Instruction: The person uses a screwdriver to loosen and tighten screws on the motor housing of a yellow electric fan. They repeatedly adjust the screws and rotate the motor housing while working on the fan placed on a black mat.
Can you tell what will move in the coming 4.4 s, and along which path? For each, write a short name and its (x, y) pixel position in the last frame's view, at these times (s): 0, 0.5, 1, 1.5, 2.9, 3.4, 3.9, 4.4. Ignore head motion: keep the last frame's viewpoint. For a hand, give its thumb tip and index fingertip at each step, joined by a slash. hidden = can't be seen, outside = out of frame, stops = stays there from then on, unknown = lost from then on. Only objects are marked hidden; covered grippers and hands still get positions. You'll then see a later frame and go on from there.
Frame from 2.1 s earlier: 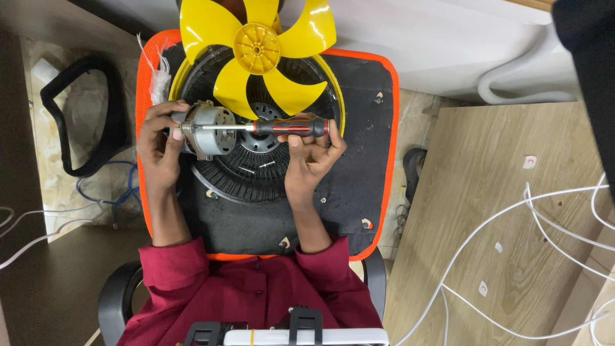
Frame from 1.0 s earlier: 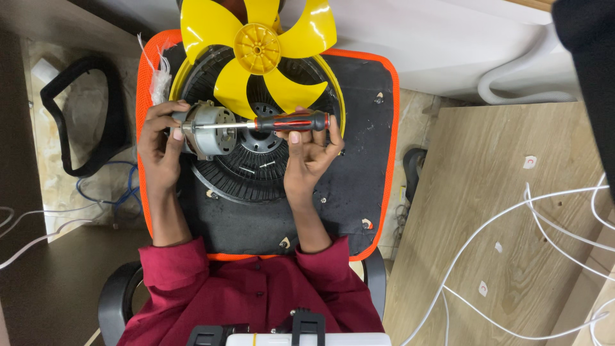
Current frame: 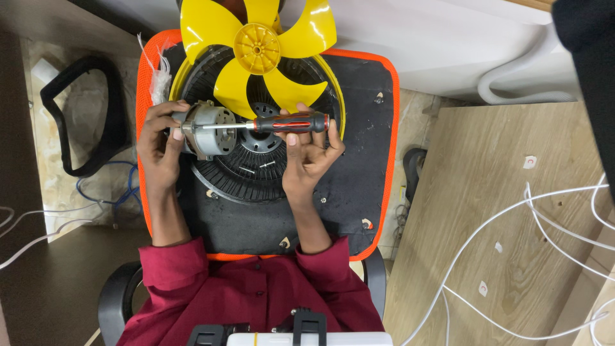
red and black screwdriver: (273, 124) (273, 124) (273, 128) (270, 128) (278, 134) (278, 132) (295, 130) (295, 130)
silver fan motor: (209, 130) (209, 130) (208, 130) (208, 130) (207, 119) (196, 122) (205, 135) (222, 136)
left hand: (182, 129)/(179, 126) (183, 130)/(181, 127) (182, 132)/(179, 127) (182, 130)/(178, 126) (227, 149)/(183, 96) (217, 147)/(164, 101) (228, 164)/(175, 113) (239, 166)/(217, 116)
right hand: (291, 139)/(327, 123) (289, 139)/(329, 122) (287, 138)/(328, 126) (283, 141)/(324, 128) (277, 136)/(307, 111) (276, 133)/(306, 106) (238, 164)/(231, 125) (235, 163)/(223, 116)

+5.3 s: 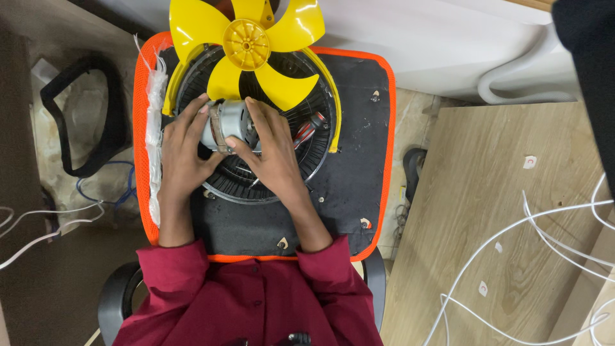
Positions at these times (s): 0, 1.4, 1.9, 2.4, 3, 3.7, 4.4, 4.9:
red and black screwdriver: (297, 141) (280, 152) (298, 126) stops
left hand: (229, 149)/(207, 105) (241, 153)/(205, 108) (241, 152)/(204, 107) (239, 150)/(200, 110) (231, 155)/(210, 145) (221, 149)/(212, 145) stops
right hand: (228, 141)/(250, 99) (288, 123)/(310, 94) (323, 122)/(352, 99) (333, 130)/(363, 113) (329, 133)/(360, 114) (333, 137)/(364, 118) (329, 134)/(362, 111) (323, 134)/(358, 113)

